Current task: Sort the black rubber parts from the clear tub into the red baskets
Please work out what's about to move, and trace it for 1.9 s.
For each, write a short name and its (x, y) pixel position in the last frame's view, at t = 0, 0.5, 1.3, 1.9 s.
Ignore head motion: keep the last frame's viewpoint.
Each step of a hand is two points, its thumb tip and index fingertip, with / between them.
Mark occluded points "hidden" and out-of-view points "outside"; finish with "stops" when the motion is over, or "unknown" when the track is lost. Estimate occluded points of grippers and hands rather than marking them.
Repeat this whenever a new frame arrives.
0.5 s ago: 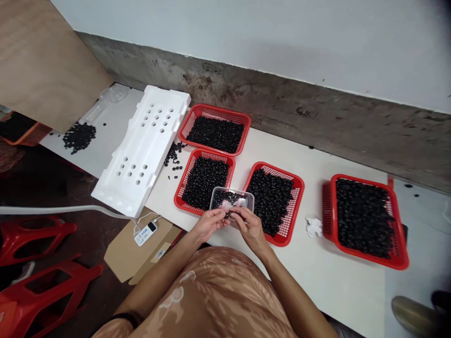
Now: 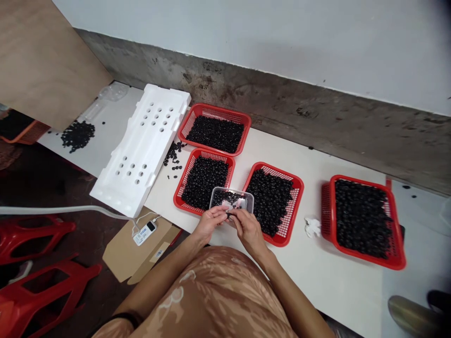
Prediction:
left hand: (228, 215)/(229, 208) (231, 214)/(232, 208) (231, 215)/(234, 221) (234, 221)/(236, 229)
right hand: (233, 216)/(228, 212) (233, 217)/(231, 208) (229, 218)/(230, 212) (229, 224)/(227, 221)

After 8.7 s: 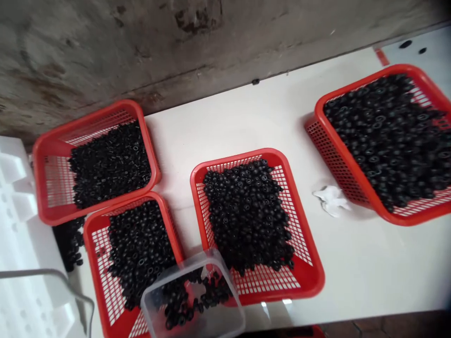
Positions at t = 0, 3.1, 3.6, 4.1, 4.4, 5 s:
clear plastic tub of black rubber parts: (193, 300) (193, 300) (193, 300) (193, 300) (192, 308) outside

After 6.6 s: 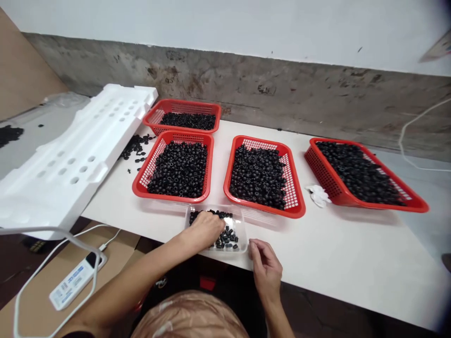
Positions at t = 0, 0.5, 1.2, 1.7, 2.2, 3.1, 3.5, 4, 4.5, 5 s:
small black rubber part: hidden hidden hidden hidden hidden hidden hidden (224, 233) (220, 241) (215, 229)
left hand: (219, 226)/(218, 228) (234, 224)/(234, 226) (221, 222)/(225, 221) (223, 224)/(227, 225) (223, 219)/(225, 221) (201, 224)/(206, 227) (202, 225)/(209, 225) (224, 236)/(225, 226) (221, 242)/(225, 224) (211, 227)/(213, 223)
right hand: (254, 247)/(251, 243) (250, 251)/(248, 247) (254, 245)/(254, 242) (228, 224)/(225, 223) (236, 226)/(230, 220) (241, 236)/(236, 230) (243, 235)/(238, 231) (239, 241)/(231, 235) (233, 251)/(219, 236) (231, 225)/(225, 225)

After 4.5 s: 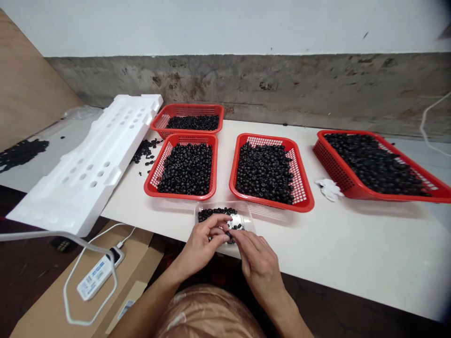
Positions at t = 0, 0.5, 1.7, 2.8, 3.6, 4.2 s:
small black rubber part: (228, 234) (222, 223) (222, 223) (227, 227) (229, 229) (231, 231)
left hand: (228, 235)/(232, 219) (218, 221)/(220, 218) (221, 223)/(224, 222) (230, 230)/(234, 233) (231, 235)/(229, 216) (230, 229)/(233, 227)
right hand: (240, 243)/(226, 229) (238, 220)/(232, 221) (230, 227)/(220, 220) (234, 227)/(226, 223) (238, 234)/(226, 228) (232, 236)/(227, 222)

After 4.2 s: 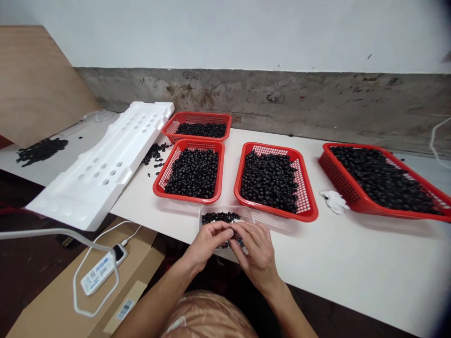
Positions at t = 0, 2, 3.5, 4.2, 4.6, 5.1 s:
clear plastic tub of black rubber parts: (225, 228) (225, 228) (227, 225) (256, 205) (227, 176) (226, 170)
right hand: (235, 239)/(231, 225) (280, 224)/(280, 212) (252, 236)/(251, 243) (282, 195)/(280, 207) (252, 181)/(249, 188) (218, 171)/(219, 169)

